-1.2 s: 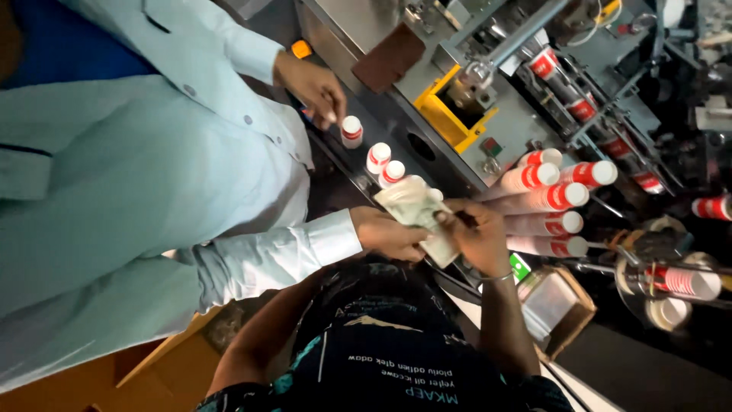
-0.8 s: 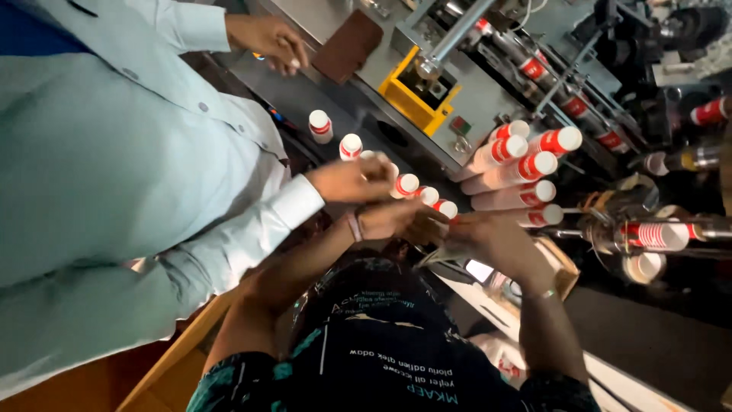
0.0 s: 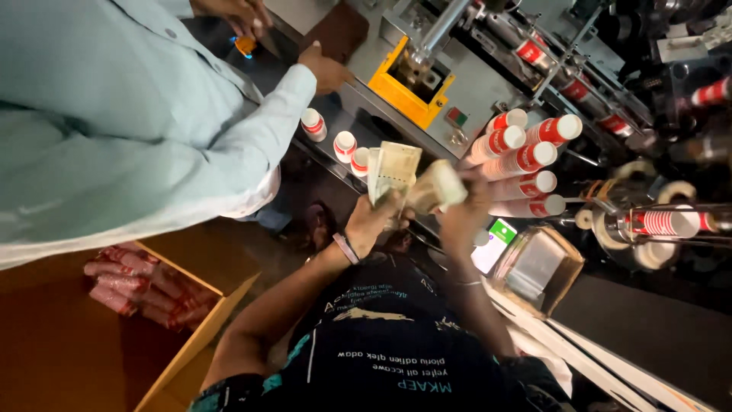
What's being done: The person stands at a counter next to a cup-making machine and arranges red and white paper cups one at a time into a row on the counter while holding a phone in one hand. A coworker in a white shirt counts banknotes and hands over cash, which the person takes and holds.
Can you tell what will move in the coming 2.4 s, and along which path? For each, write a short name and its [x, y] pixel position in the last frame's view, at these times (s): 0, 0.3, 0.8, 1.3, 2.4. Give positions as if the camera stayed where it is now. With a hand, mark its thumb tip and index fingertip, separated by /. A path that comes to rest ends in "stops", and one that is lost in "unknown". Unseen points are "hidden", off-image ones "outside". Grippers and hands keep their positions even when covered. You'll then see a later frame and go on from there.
stack of banknotes: [403, 177] [403, 190] [409, 180] [461, 166] [401, 191]
left hand: [402, 199]/[407, 194] [401, 203]/[401, 193] [393, 197]/[398, 193] [388, 195]/[394, 187] [393, 199]/[394, 196]
right hand: [440, 184]/[449, 174] [419, 193]/[423, 181] [435, 176]/[437, 167] [454, 170]/[452, 161] [427, 180]/[427, 174]

